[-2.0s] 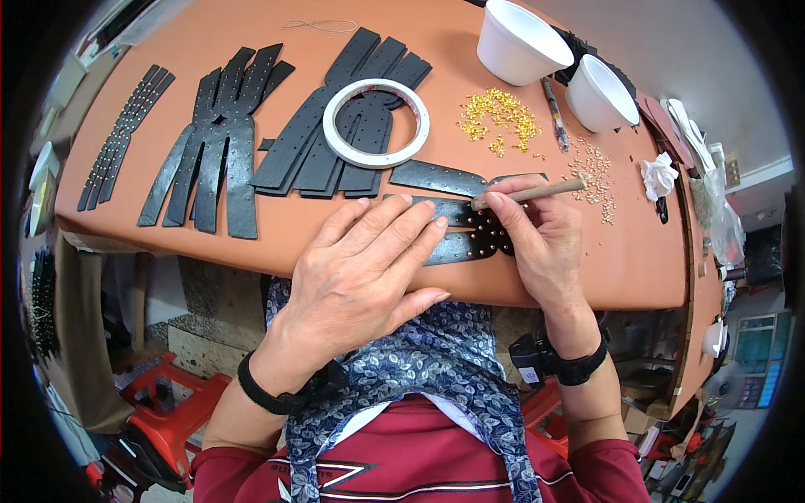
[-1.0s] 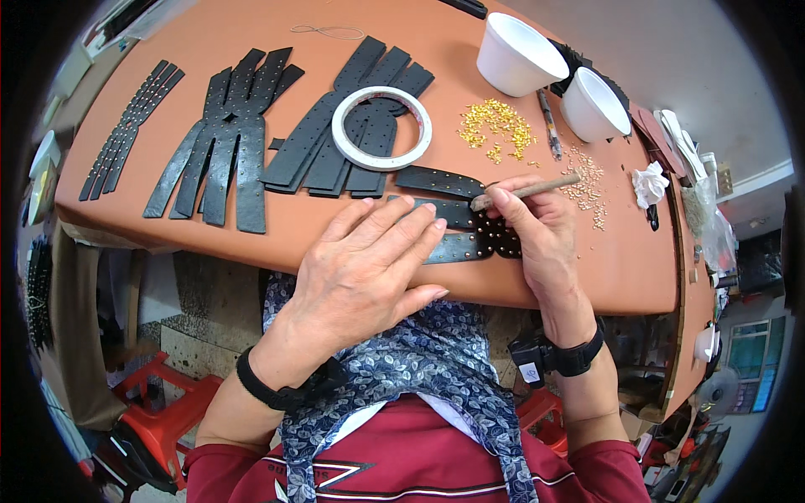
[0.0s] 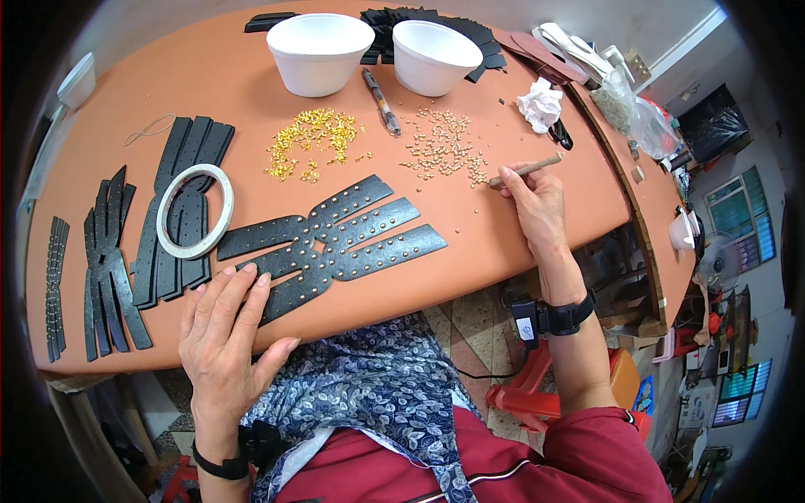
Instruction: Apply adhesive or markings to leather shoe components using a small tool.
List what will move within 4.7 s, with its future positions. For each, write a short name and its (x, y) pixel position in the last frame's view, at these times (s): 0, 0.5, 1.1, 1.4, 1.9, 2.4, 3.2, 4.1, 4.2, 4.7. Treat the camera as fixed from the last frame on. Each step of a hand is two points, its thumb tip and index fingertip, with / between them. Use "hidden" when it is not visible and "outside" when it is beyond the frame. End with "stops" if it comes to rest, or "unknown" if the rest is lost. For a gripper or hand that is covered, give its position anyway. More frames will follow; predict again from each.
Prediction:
brown wooden stud-picking stick: (525, 171) (537, 167) (499, 176) (479, 177) (518, 168) (366, 218) (329, 226) (330, 213) stops
left hand: (286, 341)/(259, 281) (289, 338)/(262, 278) (292, 332)/(268, 277) (294, 334)/(266, 277) (294, 334)/(266, 275) (300, 332)/(275, 281) (305, 333)/(275, 279) (302, 322)/(272, 272) stops
right hand: (500, 168)/(497, 169) (518, 158)/(514, 165) (472, 181)/(470, 182) (463, 189)/(470, 190) (489, 172)/(485, 175) (333, 233)/(328, 229) (298, 254)/(299, 243) (296, 232)/(302, 229) (295, 235)/(302, 231) (297, 241)/(304, 235)

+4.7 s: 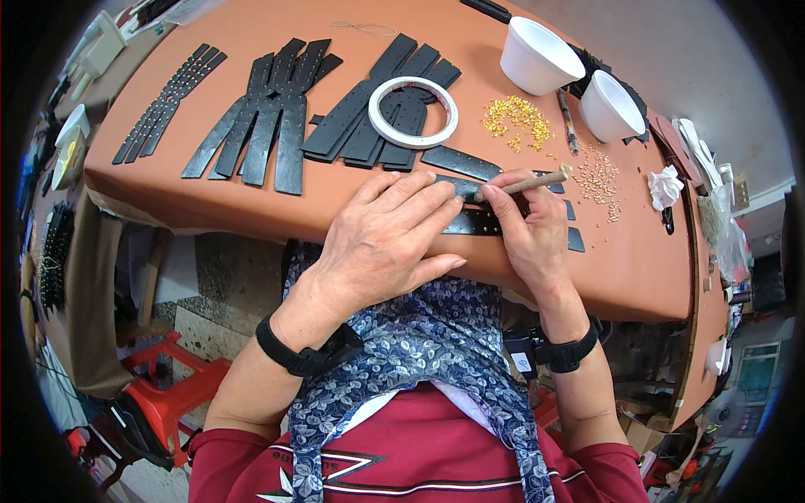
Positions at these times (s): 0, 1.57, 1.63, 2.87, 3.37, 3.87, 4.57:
brown wooden stud-picking stick: (522, 186) (534, 176) (540, 175) (536, 157) (533, 158) (584, 205) (541, 223)
right hand: (486, 190)/(491, 188) (500, 176)/(495, 178) (508, 168)/(499, 172) (509, 144)/(496, 152) (507, 148)/(493, 155) (575, 192)/(561, 190) (514, 220)/(509, 215)

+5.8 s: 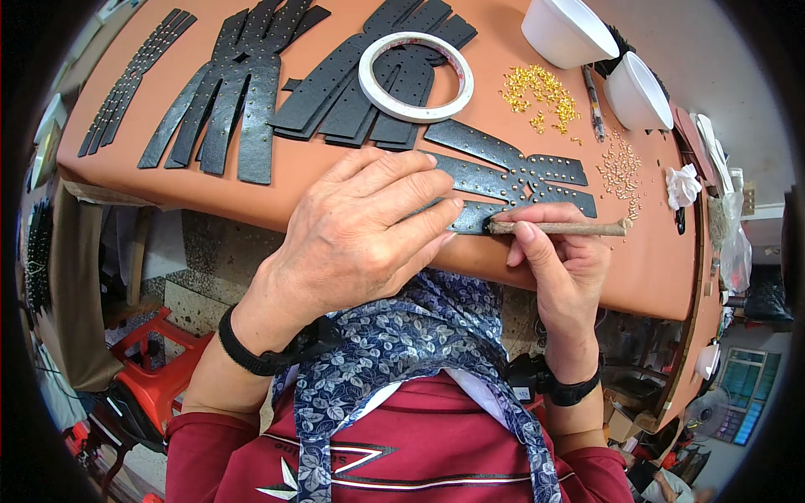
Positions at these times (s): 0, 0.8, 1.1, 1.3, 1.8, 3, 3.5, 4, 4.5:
brown wooden stud-picking stick: (558, 229) (558, 232) (556, 229) (557, 233) (551, 238) (646, 238) (639, 231) (599, 220) (567, 219)
right hand: (517, 227)/(514, 218) (512, 230)/(510, 220) (511, 229)/(509, 220) (508, 231)/(507, 224) (496, 234)/(503, 225) (627, 226)/(621, 224) (619, 224)/(615, 221) (575, 214)/(566, 210) (523, 213)/(522, 203)

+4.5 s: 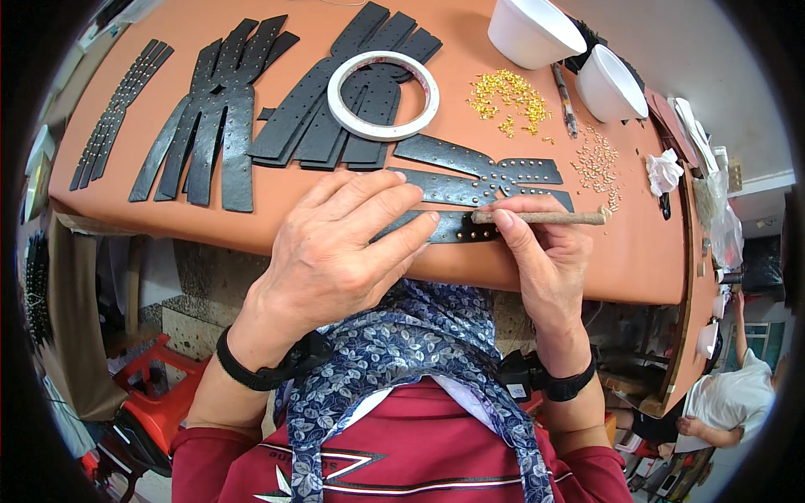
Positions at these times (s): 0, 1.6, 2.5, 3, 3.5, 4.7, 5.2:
brown wooden stud-picking stick: (540, 218) (630, 222) (631, 261) (642, 224) (629, 230) (636, 244) (646, 246)
left hand: (406, 244)/(426, 219) (396, 238)/(419, 215) (371, 234)/(390, 215) (370, 235)/(388, 216) (369, 238)/(388, 217) (367, 235)/(387, 214) (384, 235)/(404, 216)
right hand: (494, 216)/(494, 206) (615, 213)/(610, 203) (612, 250)/(608, 246) (628, 213)/(622, 213) (617, 227)/(606, 222) (618, 235)/(611, 235) (638, 234)/(628, 230)

